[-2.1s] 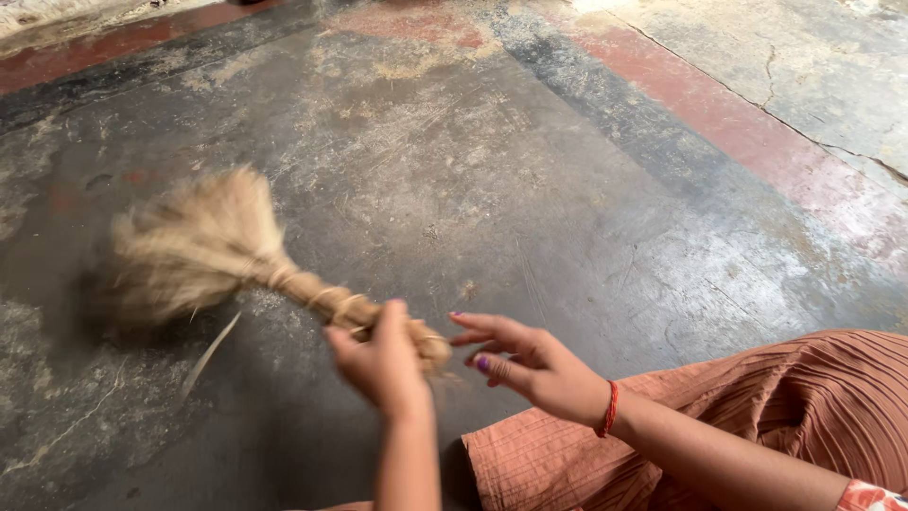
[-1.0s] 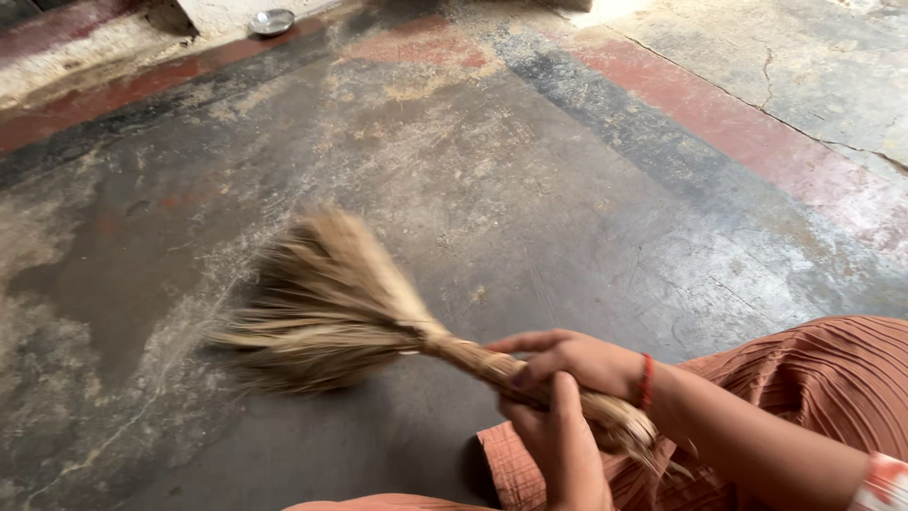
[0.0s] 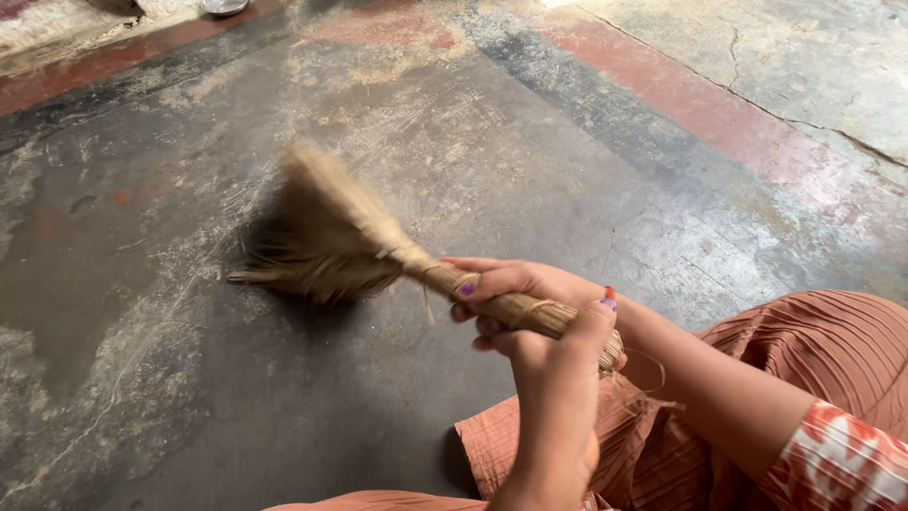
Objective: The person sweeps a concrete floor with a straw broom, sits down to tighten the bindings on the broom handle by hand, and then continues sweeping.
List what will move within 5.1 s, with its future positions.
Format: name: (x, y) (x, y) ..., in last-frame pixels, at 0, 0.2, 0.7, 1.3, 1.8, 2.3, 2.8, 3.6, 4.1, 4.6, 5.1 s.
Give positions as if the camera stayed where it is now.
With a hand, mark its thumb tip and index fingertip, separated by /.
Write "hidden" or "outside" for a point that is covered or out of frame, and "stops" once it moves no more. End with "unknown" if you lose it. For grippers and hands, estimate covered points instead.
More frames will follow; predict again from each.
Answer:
straw hand broom: (411, 258) (485, 209) (352, 227) (495, 145) (333, 236) (479, 169) (364, 242) (422, 212) (539, 186) (408, 236) (545, 170)
left hand: (601, 303)/(544, 306) (592, 307)/(578, 300) (601, 316)/(487, 314) (569, 312)/(535, 242) (453, 290)/(402, 273) (511, 308)/(489, 252) (507, 302)/(426, 287) (576, 333)/(480, 306) (568, 338)/(510, 272) (566, 332)/(477, 318) (576, 326)/(512, 276)
right hand: (468, 291)/(439, 267) (502, 259)/(492, 232) (487, 312)/(427, 267) (515, 260)/(511, 200) (467, 307)/(434, 295) (504, 285)/(476, 270) (492, 290)/(447, 292) (516, 344)/(475, 328) (524, 295)/(522, 286) (495, 338)/(478, 333) (527, 281)/(532, 270)

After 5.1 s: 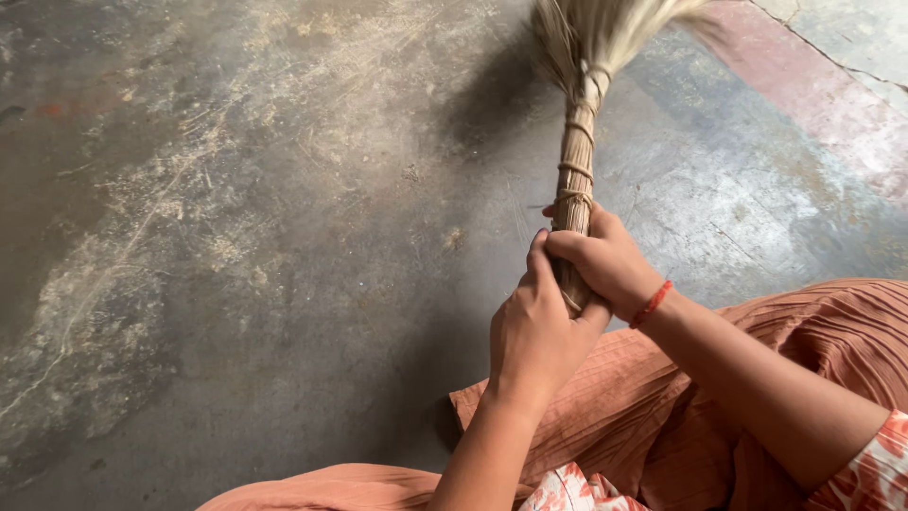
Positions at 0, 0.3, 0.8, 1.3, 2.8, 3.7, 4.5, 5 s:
straw hand broom: (586, 97) (411, 118) (543, 113) (359, 164) (534, 61) (575, 110) (463, 138) (390, 101)
left hand: (606, 297)/(530, 230) (620, 293)/(570, 276) (599, 296)/(517, 227) (589, 293)/(559, 296) (603, 307)/(525, 236) (606, 323)/(525, 230) (577, 308)/(480, 234) (599, 290)/(486, 243)
right hand: (547, 237)/(551, 223) (520, 282)/(492, 252) (530, 236)/(534, 224) (488, 291)/(473, 264) (534, 261)/(548, 192) (538, 263)/(555, 212) (506, 263)/(510, 210) (517, 285)/(492, 197)

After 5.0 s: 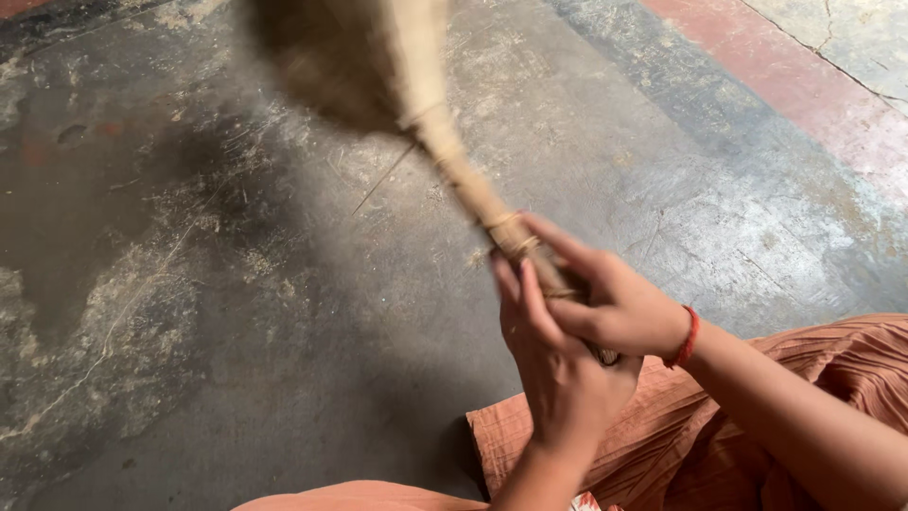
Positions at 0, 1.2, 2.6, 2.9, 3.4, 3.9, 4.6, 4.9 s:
straw hand broom: (431, 131) (382, 228) (548, 129) (362, 176) (522, 155) (345, 210) (472, 120) (362, 228)
left hand: (632, 320)/(521, 271) (599, 328)/(475, 298) (624, 338)/(530, 249) (607, 322)/(522, 278) (609, 336)/(508, 249) (598, 325)/(469, 306) (612, 326)/(499, 269) (589, 324)/(470, 298)
right hand: (549, 312)/(525, 223) (511, 328)/(481, 267) (556, 284)/(573, 225) (526, 323)/(494, 256) (538, 282)/(552, 233) (511, 330)/(480, 266) (537, 301)/(538, 232) (506, 329)/(483, 272)

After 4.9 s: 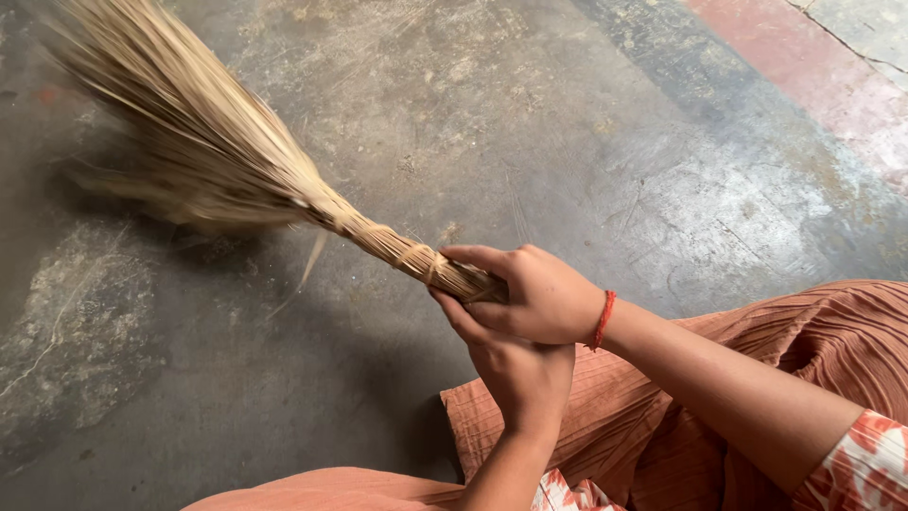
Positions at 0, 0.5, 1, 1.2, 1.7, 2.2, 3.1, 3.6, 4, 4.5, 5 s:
straw hand broom: (319, 204) (513, 93) (365, 205) (471, 131) (324, 159) (510, 118) (503, 125) (324, 224) (456, 140) (368, 197) (507, 77)
left hand: (563, 300)/(438, 276) (568, 299)/(488, 221) (551, 307)/(452, 275) (554, 301)/(482, 232) (568, 299)/(448, 278) (557, 299)/(495, 220) (573, 300)/(482, 218) (558, 303)/(433, 288) (547, 290)/(473, 226) (583, 307)/(461, 254) (546, 281)/(524, 233)
right hand: (477, 307)/(453, 249) (512, 256)/(531, 191) (485, 301)/(462, 251) (501, 260)/(510, 212) (488, 304)/(460, 237) (507, 248)/(514, 202) (516, 254)/(526, 200) (481, 318)/(445, 256) (490, 253)/(492, 203) (504, 291)/(473, 232) (558, 200)/(575, 188)

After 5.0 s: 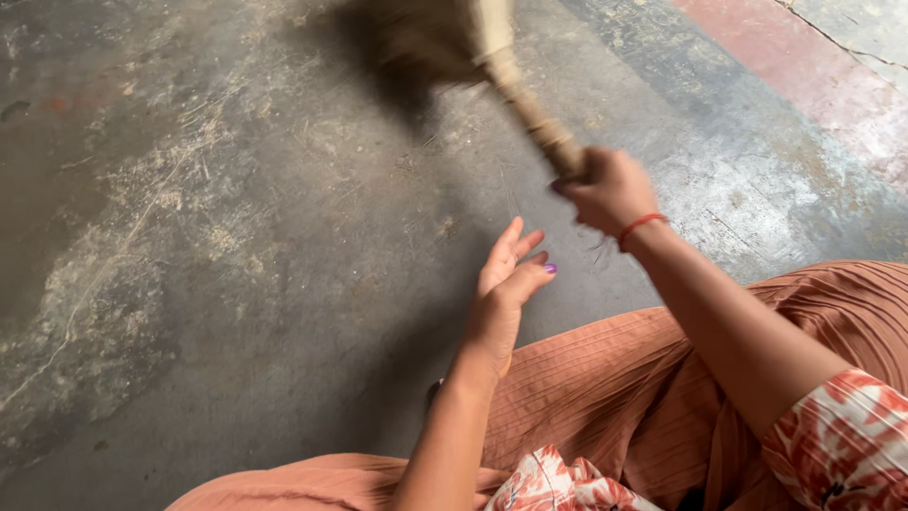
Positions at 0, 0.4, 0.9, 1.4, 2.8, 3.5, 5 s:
straw hand broom: (497, 65) (490, 42) (415, 146) (372, 147) (514, 88) (385, 158) (499, 77)
left hand: (538, 265)/(516, 220) (468, 234)/(458, 232) (457, 241)/(476, 237) (427, 249)/(465, 234) (476, 236)/(488, 234) (466, 240)/(469, 237) (514, 234)/(510, 217)
right hand: (550, 188)/(568, 176) (544, 223)/(551, 193) (519, 252)/(514, 238) (492, 288)/(487, 252) (553, 204)/(560, 174) (503, 254)/(498, 217) (517, 224)/(522, 194)

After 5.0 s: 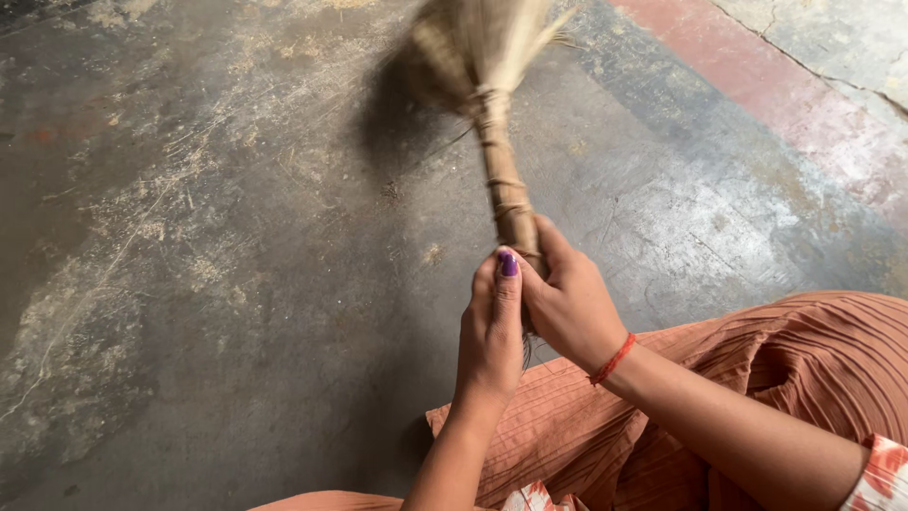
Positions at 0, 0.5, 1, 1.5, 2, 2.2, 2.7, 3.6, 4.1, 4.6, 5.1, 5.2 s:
straw hand broom: (490, 111) (431, 162) (337, 115) (376, 165) (447, 119) (346, 219) (587, 128) (437, 156) (500, 110) (460, 151) (533, 134) (494, 130)
left hand: (506, 266)/(502, 246) (473, 300)/(423, 273) (443, 269)/(394, 244) (474, 300)/(415, 257) (566, 317)/(496, 279) (559, 316)/(480, 302) (573, 322)/(545, 242) (493, 308)/(436, 244) (536, 310)/(477, 226) (534, 310)/(470, 241) (569, 327)/(512, 234) (577, 330)/(499, 253)
right hand: (509, 255)/(514, 224) (491, 269)/(457, 255) (478, 273)/(449, 254) (478, 251)/(455, 266) (486, 291)/(462, 240) (463, 320)/(439, 299) (525, 246)/(537, 218) (477, 253)/(461, 275) (483, 260)/(470, 242) (472, 244)/(459, 257) (517, 234)/(481, 199) (497, 253)/(469, 216)

